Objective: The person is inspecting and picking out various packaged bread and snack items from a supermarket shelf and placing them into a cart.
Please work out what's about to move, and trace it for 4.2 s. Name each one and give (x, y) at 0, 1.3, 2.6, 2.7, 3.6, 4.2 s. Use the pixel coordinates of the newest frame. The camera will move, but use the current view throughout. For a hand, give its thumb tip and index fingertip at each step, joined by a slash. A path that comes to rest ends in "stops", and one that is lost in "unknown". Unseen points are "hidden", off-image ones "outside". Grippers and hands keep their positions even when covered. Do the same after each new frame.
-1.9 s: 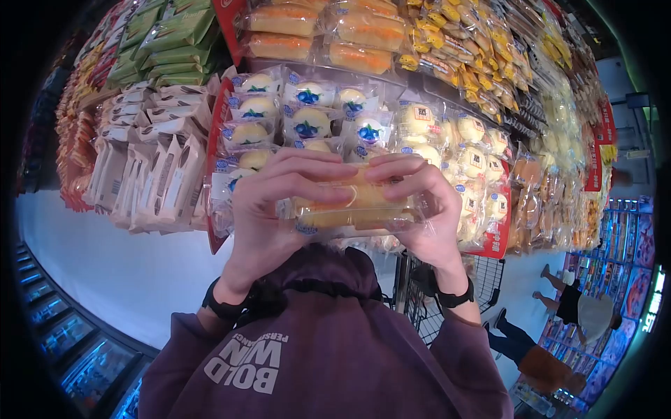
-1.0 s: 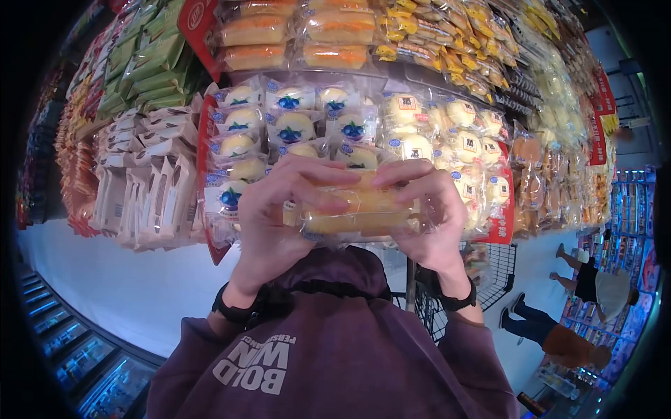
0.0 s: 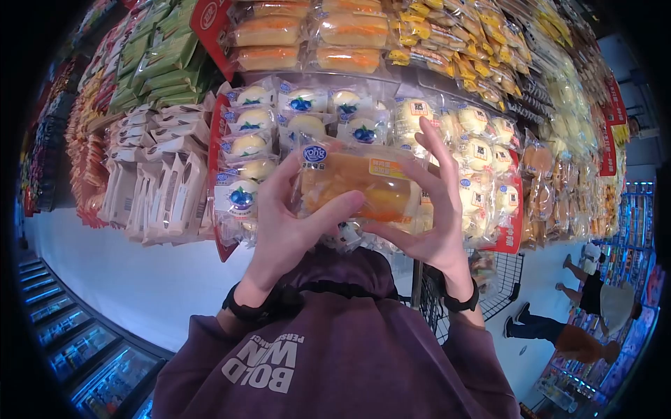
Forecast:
orange-topped bread in clear wrapper: (359, 185) (387, 195) (387, 213) (393, 206) (342, 200) (280, 250)
left hand: (358, 201)/(337, 152) (387, 212)/(379, 173) (373, 227)/(380, 202) (368, 202)/(373, 170) (312, 220)/(302, 166) (241, 255)/(236, 248)
right hand: (378, 217)/(408, 148) (387, 221)/(408, 171) (387, 234)/(408, 213) (394, 230)/(417, 213) (365, 230)/(388, 180) (299, 262)/(311, 237)

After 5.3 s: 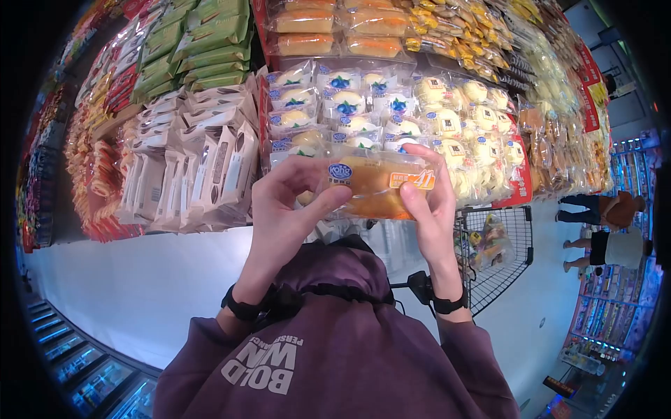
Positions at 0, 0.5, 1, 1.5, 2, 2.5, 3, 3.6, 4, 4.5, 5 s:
orange-topped bread in clear wrapper: (377, 186) (376, 180) (365, 200) (359, 208) (367, 186) (351, 177) (358, 183) (347, 191) (352, 191) (354, 191) (386, 143)
left hand: (346, 193)/(335, 164) (331, 176)/(326, 159) (349, 213)/(338, 168) (338, 213)/(334, 181) (357, 212)/(335, 160) (338, 186)/(313, 147) (340, 195)/(313, 143) (335, 200)/(307, 144) (349, 216)/(306, 133) (352, 221)/(323, 142) (344, 184)/(338, 145)
right hand: (399, 187)/(412, 146) (404, 178)/(406, 148) (367, 223)/(383, 180) (357, 227)/(377, 188) (386, 202)/(393, 159) (358, 232)/(393, 146) (365, 227)/(385, 166) (357, 226)/(373, 168) (361, 223)/(376, 167) (360, 217)/(362, 163) (387, 166)/(395, 107)

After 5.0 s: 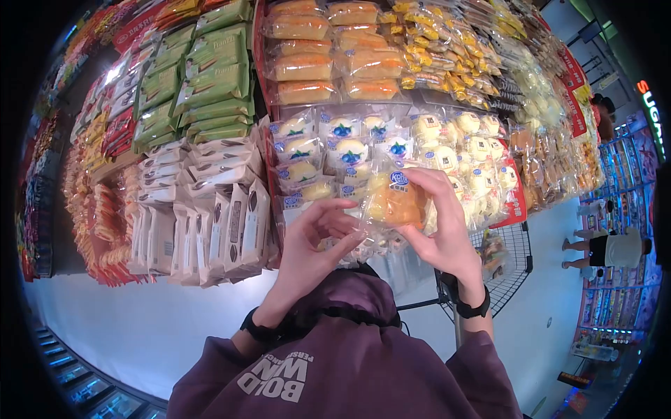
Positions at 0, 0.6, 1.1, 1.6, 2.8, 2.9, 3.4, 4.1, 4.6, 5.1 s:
orange-topped bread in clear wrapper: (395, 199) (365, 19) (355, 21) (359, 28) (370, 30) stops
left hand: (359, 240)/(351, 204) (358, 234)/(363, 213) (348, 229)/(354, 212) (349, 229)/(354, 215) (346, 252)/(349, 241) (348, 255)/(351, 244) (365, 255)/(369, 244) (371, 254)/(376, 239) (363, 261)/(368, 248) (388, 264)/(392, 261)
right hand: (398, 223)/(405, 173) (385, 27)/outside (352, 23)/outside (332, 21)/(340, 4) (284, 15)/outside (296, 7)/outside (335, 29)/(366, 10) (358, 38)/(359, 24) (357, 67)/(357, 43) (485, 243)/(498, 234)

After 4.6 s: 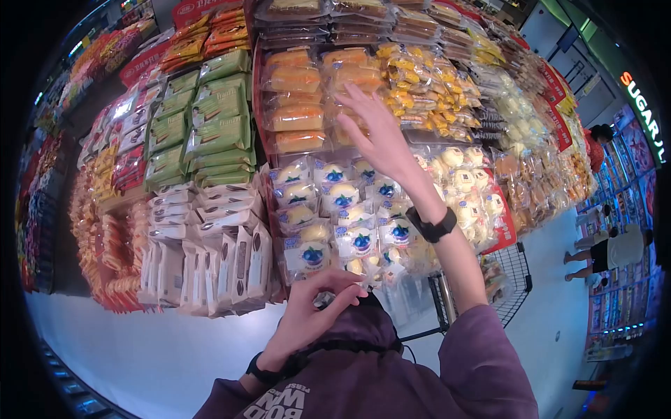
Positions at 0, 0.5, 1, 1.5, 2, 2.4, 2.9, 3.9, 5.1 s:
black wire shopping cart: (491, 285) (491, 285) (489, 288) (491, 290) (491, 289) (494, 286) (497, 282) (502, 282) (507, 288)
left hand: (355, 292)/(359, 280) (378, 294)/(382, 291) (431, 309)/(425, 315) (484, 322)/(481, 322) (442, 337)/(462, 330) (446, 338)/(460, 328) (452, 341)/(459, 326) (470, 331)/(474, 312) (451, 302)/(464, 292)
right hand: (344, 121)/(343, 97) (475, 268)/(487, 259) (452, 305)/(454, 305) (445, 325)/(455, 319) (448, 328)/(457, 323) (447, 326)/(456, 321) (442, 316)/(450, 311) (439, 326)/(444, 318) (466, 310)/(470, 307)

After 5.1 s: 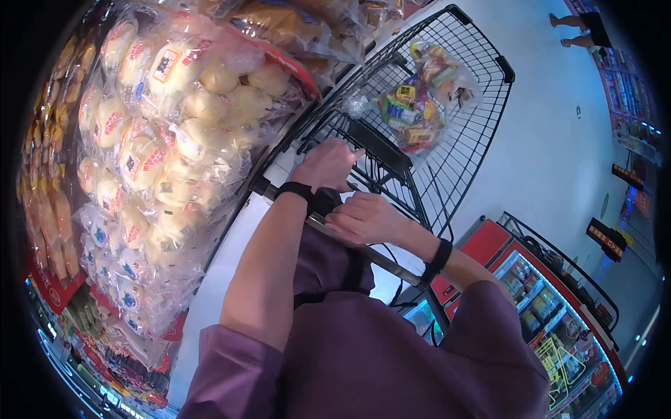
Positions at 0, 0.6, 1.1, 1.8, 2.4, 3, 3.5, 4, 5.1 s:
black wire shopping cart: (419, 136) (420, 136) (419, 127) (415, 129) (420, 130) (417, 130) (417, 130) (417, 130) (399, 145)
beige Franzzi cookie packet: (461, 94) (461, 94) (461, 94) (459, 95) (461, 102) (408, 179) (355, 220) (169, 411) outside
left hand: (337, 184)/(359, 152) (373, 187)/(355, 145) (358, 201)/(355, 143) (361, 200)/(357, 146) (361, 203)/(355, 153) (363, 182)/(371, 173) (350, 207)/(349, 183) (239, 325)/(216, 286) (144, 378)/(137, 368)
right hand: (333, 226)/(337, 218) (439, 107)/(443, 110) (443, 94)/(449, 90) (450, 96)/(450, 96) (453, 108)/(460, 97) (390, 204)/(394, 204) (363, 229)/(366, 233) (280, 276)/(278, 283) (301, 213)/(324, 210)

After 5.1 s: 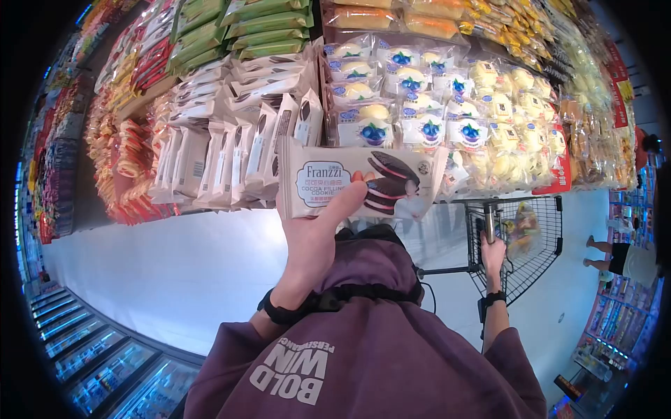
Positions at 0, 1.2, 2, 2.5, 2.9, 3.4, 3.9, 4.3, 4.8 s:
black wire shopping cart: (519, 243) (512, 266) (488, 276) (447, 259) (426, 258) (202, 254) stops
beige Franzzi cookie packet: (360, 180) (393, 366) (223, 331) (113, 205) (107, 167) (103, 160) (114, 184) (112, 192) (103, 193)
left hand: (356, 185)/(342, 161) (373, 332)/(358, 300) (228, 304)/(209, 268) (134, 198)/(139, 174) (125, 165)/(133, 139) (128, 156)/(138, 137) (135, 185)/(127, 163) (132, 190)/(121, 184) (118, 179)/(130, 161)
right hand: (483, 232)/(487, 242) (473, 250)/(477, 255) (432, 266)/(436, 270) (391, 257)/(397, 265) (371, 257)/(381, 258) (251, 216)/(265, 202) (157, 193)/(151, 165) (167, 196)/(140, 185) (136, 185)/(152, 159)

